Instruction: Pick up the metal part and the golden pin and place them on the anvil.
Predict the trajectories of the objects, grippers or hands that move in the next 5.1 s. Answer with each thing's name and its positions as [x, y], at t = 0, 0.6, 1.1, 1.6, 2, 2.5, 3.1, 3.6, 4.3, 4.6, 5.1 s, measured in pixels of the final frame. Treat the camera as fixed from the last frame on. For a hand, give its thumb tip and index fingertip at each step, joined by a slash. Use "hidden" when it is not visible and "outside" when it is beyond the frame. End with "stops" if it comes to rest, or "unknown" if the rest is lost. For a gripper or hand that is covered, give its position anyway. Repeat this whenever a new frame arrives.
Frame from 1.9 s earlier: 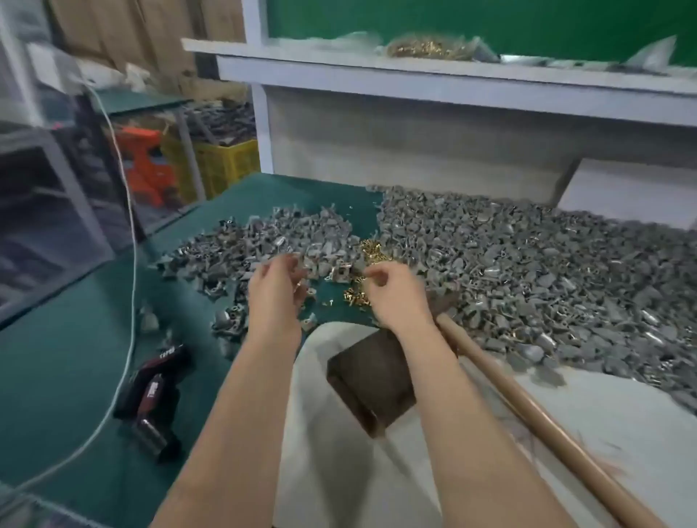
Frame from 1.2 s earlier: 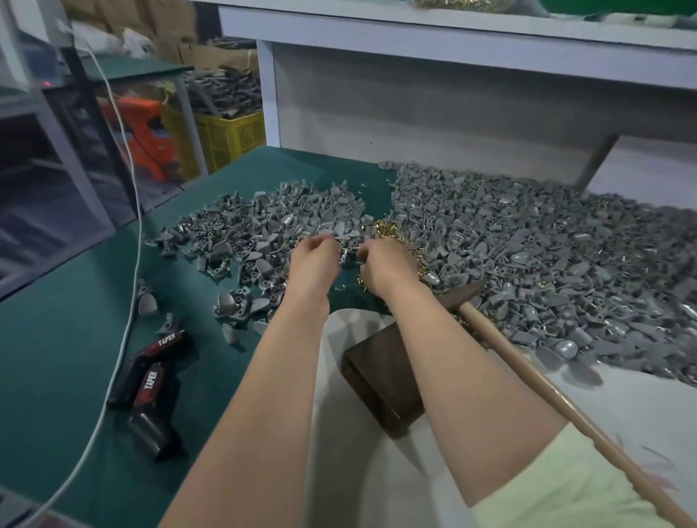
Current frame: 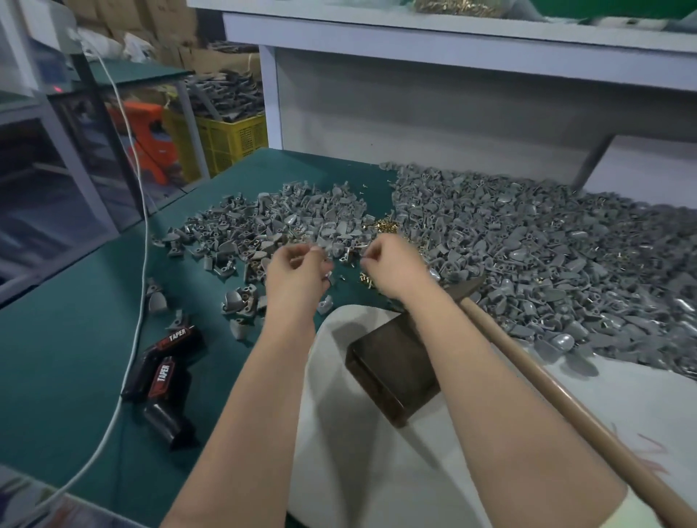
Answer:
hammer with wooden handle: [550, 386] [572, 406] [600, 395] [619, 392] [619, 392] [619, 392] [619, 392] [619, 392] [619, 392] [619, 392] [590, 371]
small gray metal part: [321, 251] [394, 285] [462, 323] [480, 322] [474, 330] [468, 330] [467, 328] [475, 331] [467, 327] [468, 327] [473, 333]
tiny golden pin: hidden hidden [500, 319] [507, 309] [500, 303] [470, 325] [471, 322] [471, 320] [472, 324] stops
left hand: [314, 248]/[317, 246] [385, 281]/[391, 279] [458, 318]/[459, 316] [472, 316]/[471, 316] [465, 327]/[466, 325] [466, 330]/[466, 328] [467, 331]/[468, 333] [468, 328]/[468, 331] [468, 327]/[466, 329] [468, 328]/[465, 329] [465, 331]/[467, 335]
right hand: [363, 260]/[364, 264] [489, 334]/[489, 345] [503, 313]/[497, 310] [508, 306]/[506, 307] [502, 302]/[507, 298] [469, 321]/[470, 325] [476, 313]/[471, 316] [478, 314]/[469, 308] [470, 316]/[466, 322] [469, 319]/[465, 322] [529, 325]/[522, 317]

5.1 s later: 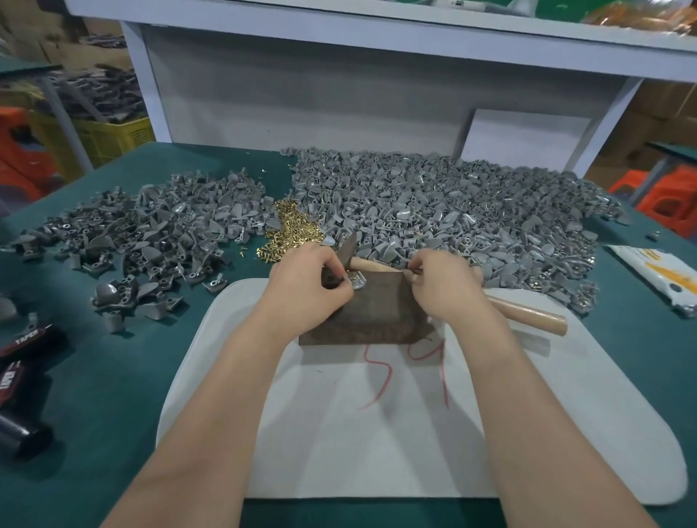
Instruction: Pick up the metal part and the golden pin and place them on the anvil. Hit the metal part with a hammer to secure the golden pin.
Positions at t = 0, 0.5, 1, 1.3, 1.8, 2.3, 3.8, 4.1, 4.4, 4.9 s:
hammer with wooden handle: [452, 293] [457, 294] [445, 268] [445, 268] [445, 268] [445, 268] [441, 270] [455, 260] [464, 279] [450, 296]
small gray metal part: [356, 280] [356, 277] [360, 267] [349, 275] [353, 274] [352, 275] [354, 275] [342, 270] [338, 267] [336, 267]
tiny golden pin: [355, 275] [356, 273] [360, 263] hidden hidden hidden [354, 271] [342, 267] [338, 265] [336, 264]
left hand: [351, 280]/[349, 281] [349, 278]/[347, 277] [354, 269]/[352, 270] [350, 277]/[348, 275] [350, 275]/[348, 277] [350, 278]/[348, 279] [345, 274]/[345, 278] [333, 271]/[333, 272] stops
right hand: [413, 271]/[409, 266] [414, 257]/[412, 253] [377, 259]/[384, 257] [354, 269]/[343, 259] [357, 271]/[356, 272] [354, 268]/[355, 278] [405, 245]/[403, 242] [397, 251]/[407, 252] [410, 247]/[405, 213] [383, 263]/[360, 215]

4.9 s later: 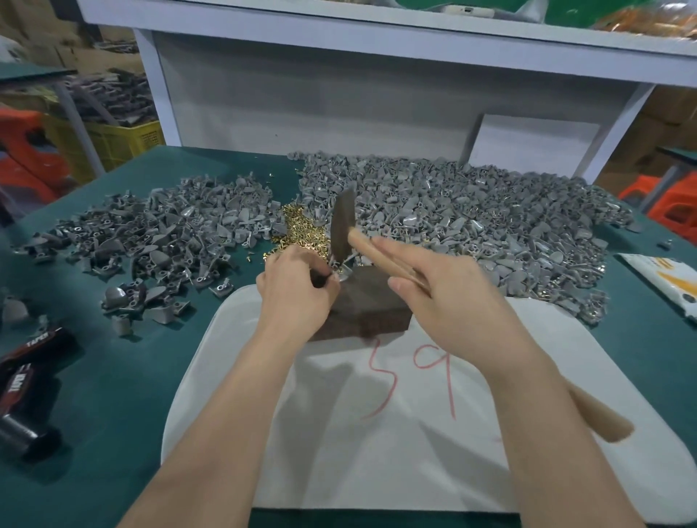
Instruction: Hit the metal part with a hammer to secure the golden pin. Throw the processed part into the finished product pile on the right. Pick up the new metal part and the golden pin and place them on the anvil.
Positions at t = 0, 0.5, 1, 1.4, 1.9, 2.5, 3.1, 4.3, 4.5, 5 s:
hammer with wooden handle: [457, 307] [467, 285] [467, 322] [462, 323] [470, 337] stops
small gray metal part: [342, 273] [341, 273] [341, 277] [343, 273] [344, 246] hidden hidden hidden hidden hidden
small gray metal part: hidden hidden hidden hidden hidden hidden [349, 257] [266, 225] [254, 227] [263, 223]
left hand: [336, 274]/[335, 278] [334, 274]/[334, 280] [335, 273]/[334, 278] [332, 267]/[337, 271] [322, 248]/[332, 245] [193, 238]/[186, 222] [347, 261]/[350, 251] [253, 225]/[252, 223] [241, 227]/[245, 231] [254, 226]/[253, 227]
right hand: [389, 271]/[367, 223] [408, 252]/[388, 201] [390, 282]/[365, 237] [410, 279]/[415, 280] [346, 234]/[344, 239] [225, 279]/[229, 282] [356, 260]/[352, 257] [317, 249]/[310, 245] [306, 256]/[302, 248] [304, 258]/[304, 246]

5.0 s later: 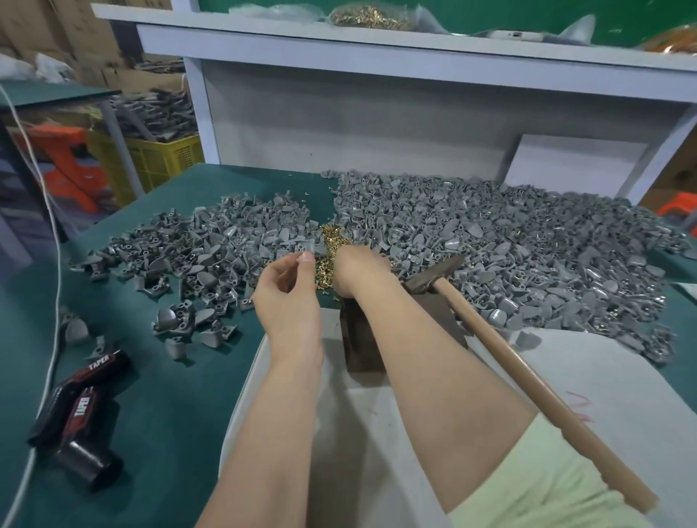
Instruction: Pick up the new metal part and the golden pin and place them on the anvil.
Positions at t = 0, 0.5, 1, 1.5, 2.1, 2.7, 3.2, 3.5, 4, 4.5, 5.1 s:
small gray metal part: [314, 249] [321, 252] [316, 252] [410, 310] [412, 283] [410, 281] [404, 308] stops
tiny golden pin: hidden hidden hidden [427, 278] [411, 275] [407, 289] [404, 301] hidden hidden hidden hidden
left hand: [305, 251]/[304, 253] [319, 256]/[315, 252] [309, 254]/[310, 256] [408, 305]/[405, 302] [411, 290]/[411, 287] [405, 282]/[412, 282] [405, 313]/[407, 305] [399, 307]/[403, 306] stops
right hand: [346, 280]/[344, 268] [342, 280]/[340, 274] [345, 279]/[344, 268] [432, 278]/[423, 275] [413, 277]/[412, 267] [410, 280]/[408, 274] [407, 299]/[404, 302] stops

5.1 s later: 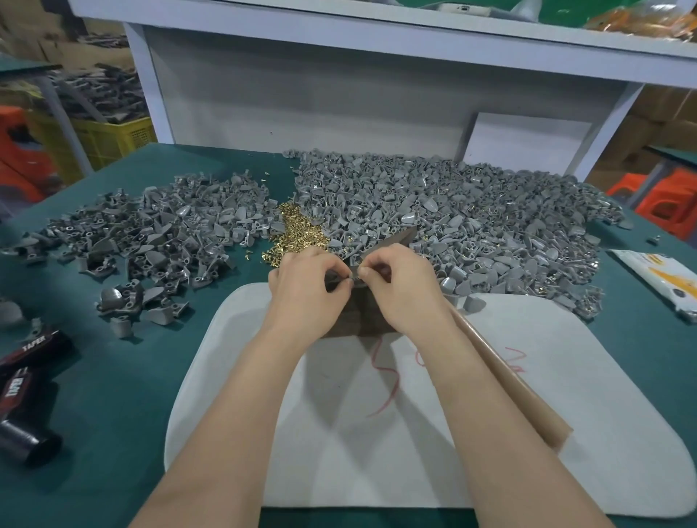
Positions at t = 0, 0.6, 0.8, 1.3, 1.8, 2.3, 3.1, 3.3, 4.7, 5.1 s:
small gray metal part: [356, 278] [354, 276] [357, 277] [353, 278] [354, 277] [355, 277] [356, 280] [354, 276] [358, 264] [356, 278]
tiny golden pin: hidden hidden [356, 268] [356, 269] [355, 270] [355, 271] [374, 272] [370, 271] [360, 257] [359, 268]
left hand: [350, 274]/[352, 275] [348, 273]/[350, 271] [350, 273]/[351, 274] [346, 275]/[349, 275] [349, 274]/[351, 277] [349, 275]/[351, 277] [345, 276]/[346, 281] [343, 273]/[346, 275] [354, 259]/[356, 261] [350, 267]/[353, 266]
right hand: [361, 265]/[356, 271] [362, 265]/[357, 260] [366, 264]/[357, 266] [358, 272]/[349, 268] [357, 271]/[354, 273] [356, 271]/[356, 274] [395, 261]/[386, 257] [372, 267]/[366, 262] [358, 260]/[358, 243] [361, 266]/[358, 268]

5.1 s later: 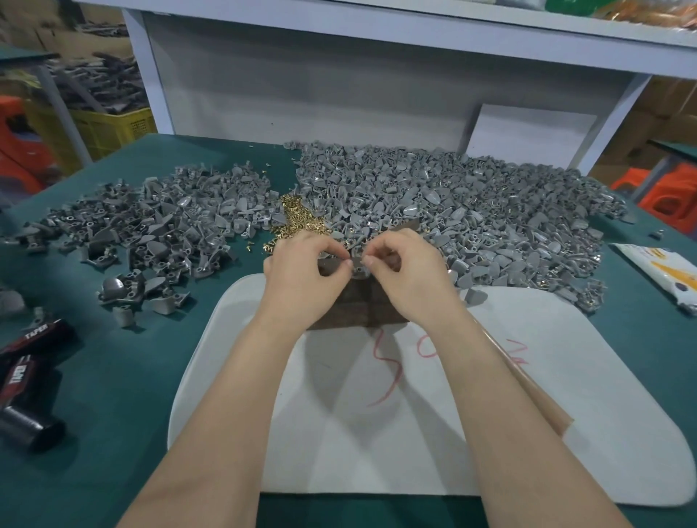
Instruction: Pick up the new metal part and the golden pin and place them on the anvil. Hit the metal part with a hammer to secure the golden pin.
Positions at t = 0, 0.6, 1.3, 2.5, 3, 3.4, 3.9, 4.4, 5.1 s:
hammer with wooden handle: [475, 323] [475, 323] [475, 323] [475, 323] [475, 323] [473, 311] [485, 310] [493, 285] [464, 311]
left hand: [352, 258]/[355, 257] [343, 265]/[352, 261] [352, 266]/[351, 269] [348, 266]/[348, 269] [352, 267]/[348, 271] [345, 265]/[344, 273] [347, 267]/[347, 272] [346, 268]/[348, 276] [343, 256]/[349, 262]
right hand: [364, 258]/[360, 259] [365, 250]/[356, 249] [406, 242]/[389, 243] [359, 260]/[354, 269] [365, 254]/[359, 255] [421, 272]/[431, 278] [415, 280]/[390, 234] [434, 259]/[419, 202] [409, 253]/[414, 245]

